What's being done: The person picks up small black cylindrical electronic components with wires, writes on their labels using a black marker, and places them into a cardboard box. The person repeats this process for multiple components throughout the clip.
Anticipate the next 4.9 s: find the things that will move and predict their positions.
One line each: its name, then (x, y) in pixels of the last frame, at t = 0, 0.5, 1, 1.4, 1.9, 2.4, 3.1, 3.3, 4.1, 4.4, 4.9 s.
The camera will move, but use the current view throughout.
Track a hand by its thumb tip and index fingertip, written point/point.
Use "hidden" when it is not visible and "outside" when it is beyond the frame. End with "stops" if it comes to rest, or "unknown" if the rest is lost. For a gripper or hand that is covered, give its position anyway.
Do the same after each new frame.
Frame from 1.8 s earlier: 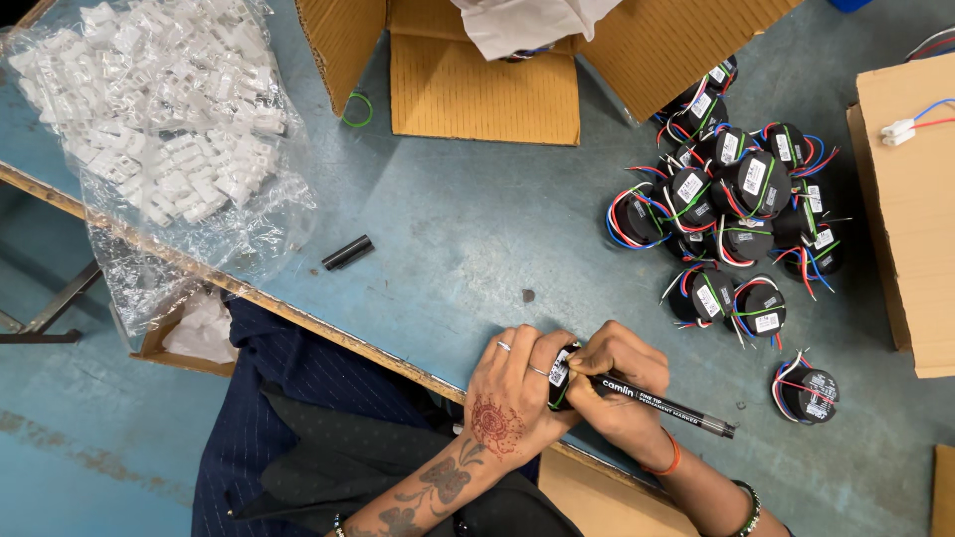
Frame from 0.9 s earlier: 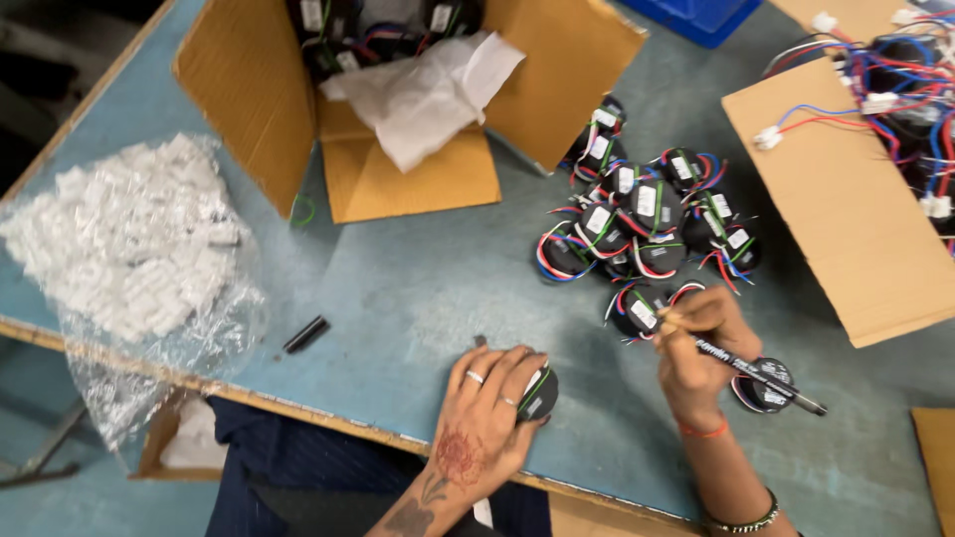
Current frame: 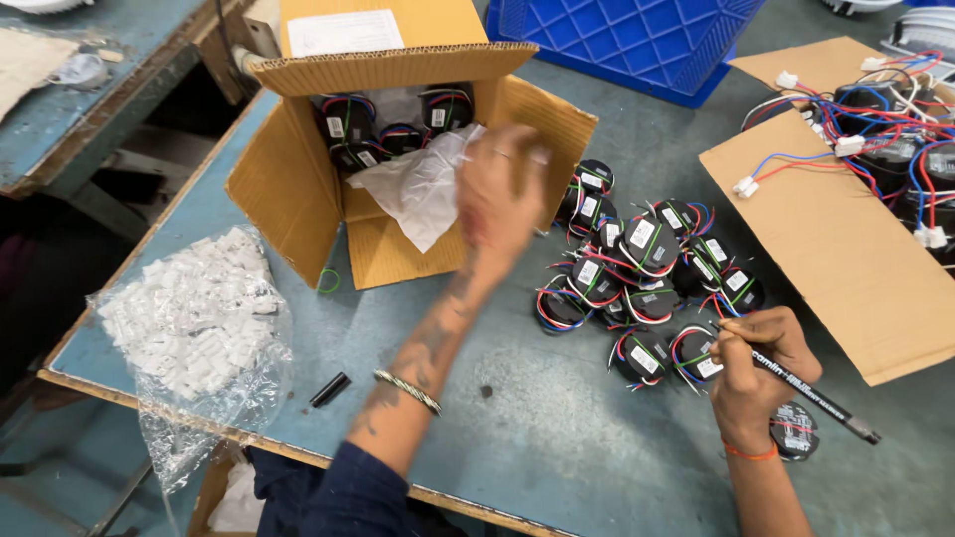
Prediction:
black permanent marker: (798, 385) (778, 389) (751, 393) (691, 412) (613, 444) (602, 451) (603, 448) (607, 446) (601, 444) stops
black round wired component: (400, 140) (447, 214) (494, 288) (511, 398) (519, 435) (520, 433) (521, 433) stops
left hand: (537, 158)/(525, 134) (445, 144)/(436, 104) (499, 252)/(496, 252) (536, 401)/(519, 365) (532, 468)/(526, 404) (526, 459)/(523, 401) (526, 460)/(522, 400) (526, 462)/(521, 403) (527, 466)/(522, 405) stops
right hand: (733, 327)/(728, 338) (716, 333)/(719, 341) (684, 337)/(691, 346) (625, 378)/(625, 385) (543, 441)/(547, 437) (535, 440)/(540, 436) (534, 437)/(540, 434) stops

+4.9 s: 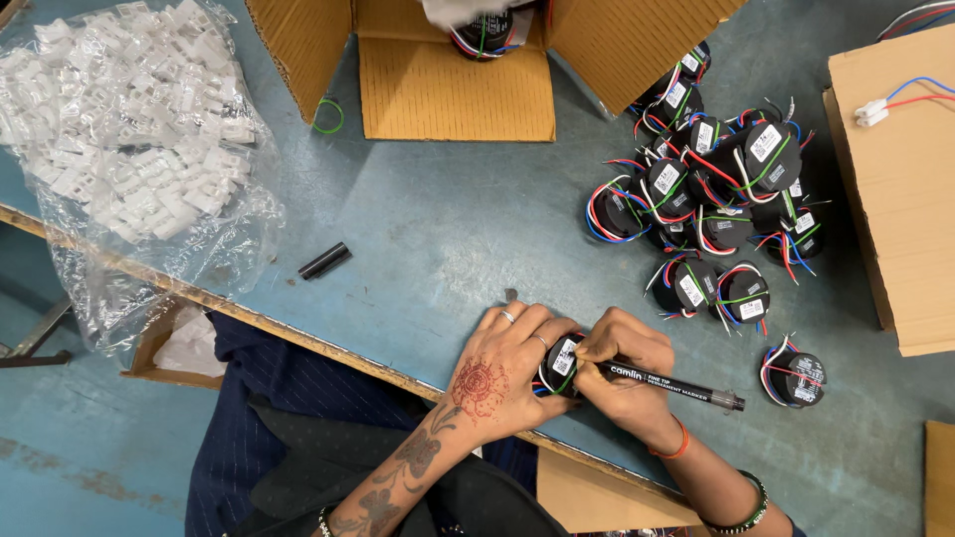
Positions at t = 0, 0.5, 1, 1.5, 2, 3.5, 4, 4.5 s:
black permanent marker: (662, 382) (742, 355) (773, 347) (758, 345) (752, 340) (674, 361) (648, 386) (643, 384)
black round wired component: (564, 362) (567, 350) (613, 123) stops
black round wired component: (482, 28) (482, 28) (482, 28) (511, 26) (546, 245) (535, 355) (551, 354) (547, 350)
left hand: (573, 400)/(577, 330) (584, 391)/(590, 318) (629, 139)/(626, 78) (517, 71)/outside (550, 258)/(530, 224) (532, 404)/(529, 305) (555, 390)/(554, 320) (549, 387)/(551, 317)
right hand: (579, 360)/(591, 358) (669, 328)/(679, 334) (698, 307)/(707, 317) (685, 314)/(695, 316) (681, 312)/(680, 309) (596, 352)/(597, 350) (566, 369)/(576, 367) (564, 367)/(573, 367)

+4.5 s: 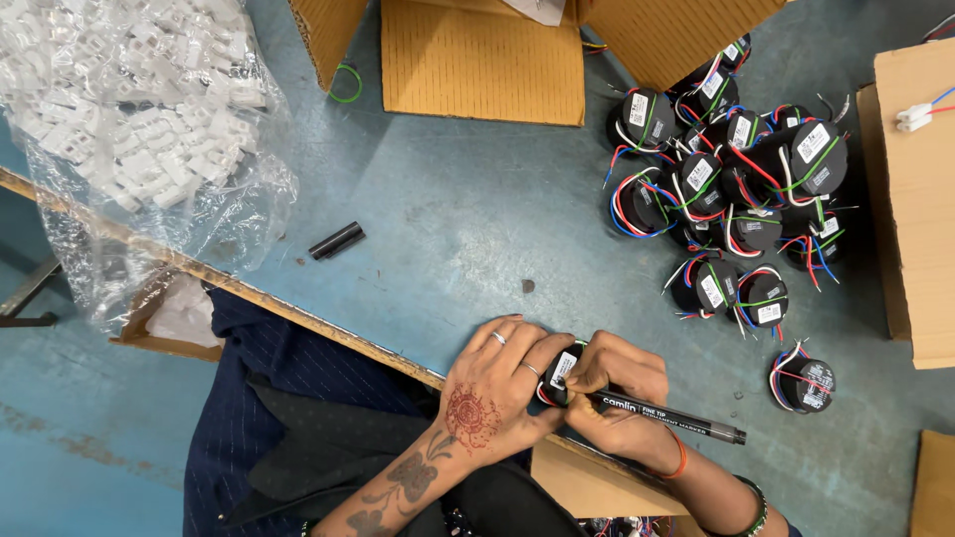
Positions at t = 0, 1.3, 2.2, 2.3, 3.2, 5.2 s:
black round wired component: (564, 374) (561, 379) (564, 382) (565, 382) (720, 103) (733, 112)
left hand: (559, 407)/(568, 336) (562, 410)/(566, 339) (567, 412)/(567, 341) (566, 415)/(569, 342) (694, 151)/(724, 54) (562, 255)/(567, 218)
right hand: (575, 386)/(586, 388) (578, 378)/(588, 380) (577, 376)/(591, 377) (579, 377)/(593, 377) (618, 385)/(639, 389) unknown

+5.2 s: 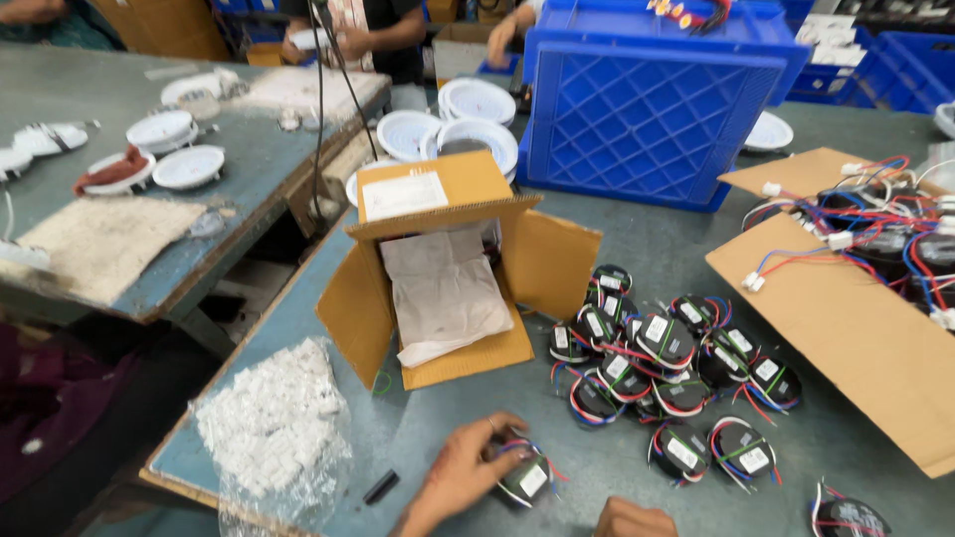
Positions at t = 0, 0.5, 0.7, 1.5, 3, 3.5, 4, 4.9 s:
black permanent marker: hidden outside outside outside hidden hidden hidden (651, 501)
black round wired component: (524, 473) (541, 521) (536, 516) stops
white tissue paper sheet: (445, 294) (445, 294) (445, 294) (482, 369) outside outside outside hidden
left hand: (520, 453)/(519, 424) outside/(526, 479) (534, 521)/(511, 457) (469, 380)/(474, 371) outside outside outside outside/(520, 531)

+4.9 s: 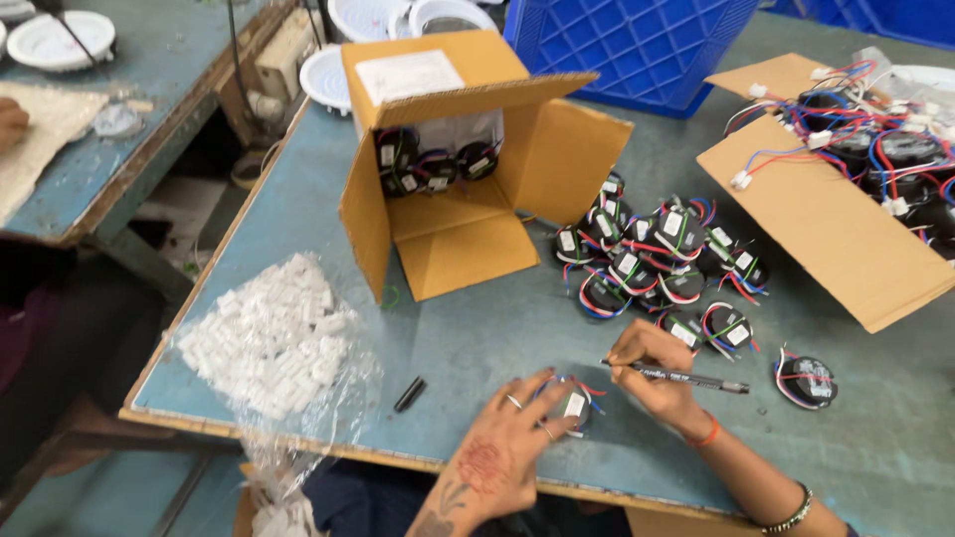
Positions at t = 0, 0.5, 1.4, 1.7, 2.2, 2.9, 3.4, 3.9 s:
black permanent marker: (679, 376) (703, 367) (643, 416) (647, 420) (642, 424) (641, 420) stops
black round wired component: (564, 406) (569, 403) (567, 430) (575, 436) stops
left hand: (528, 461)/(572, 414) (556, 449)/(546, 394) (585, 440)/(554, 392) (580, 448)/(559, 389) (571, 441)/(554, 389) stops
right hand: (617, 366)/(619, 366) (645, 355)/(645, 357) (585, 426)/(590, 421) (584, 430)/(590, 425) (577, 429)/(586, 425) (575, 426)/(585, 423) (575, 424)/(583, 420) (572, 419)/(579, 415)

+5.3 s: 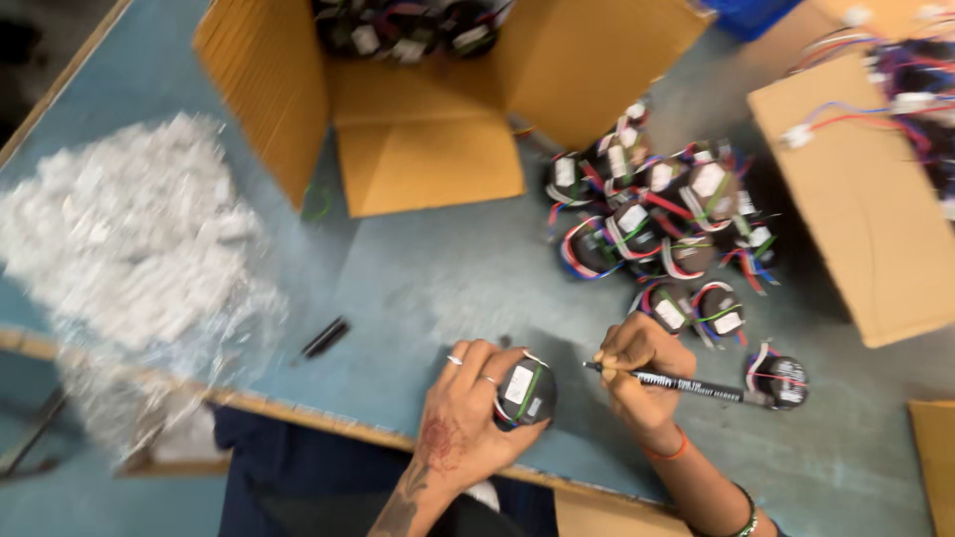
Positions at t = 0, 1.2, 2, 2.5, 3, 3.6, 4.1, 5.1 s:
black permanent marker: (679, 383) (684, 415) (690, 413) (634, 388) (624, 408) (617, 404) (622, 400) (620, 392)
black round wired component: (524, 391) (735, 275) stops
black round wired component: hidden hidden (544, 388) (538, 385) (530, 385) stops
left hand: (544, 411)/(527, 346) outside (550, 387)/(545, 327) (537, 420)/(544, 352) (534, 415)/(538, 350) (528, 415)/(534, 350) stops
right hand: (612, 369)/(620, 371) (630, 387)/(642, 382) (607, 396)/(615, 393) (555, 380)/(564, 377) (543, 390)/(552, 388) (541, 388)/(550, 386) (544, 385)/(553, 384) (544, 378)/(552, 378)

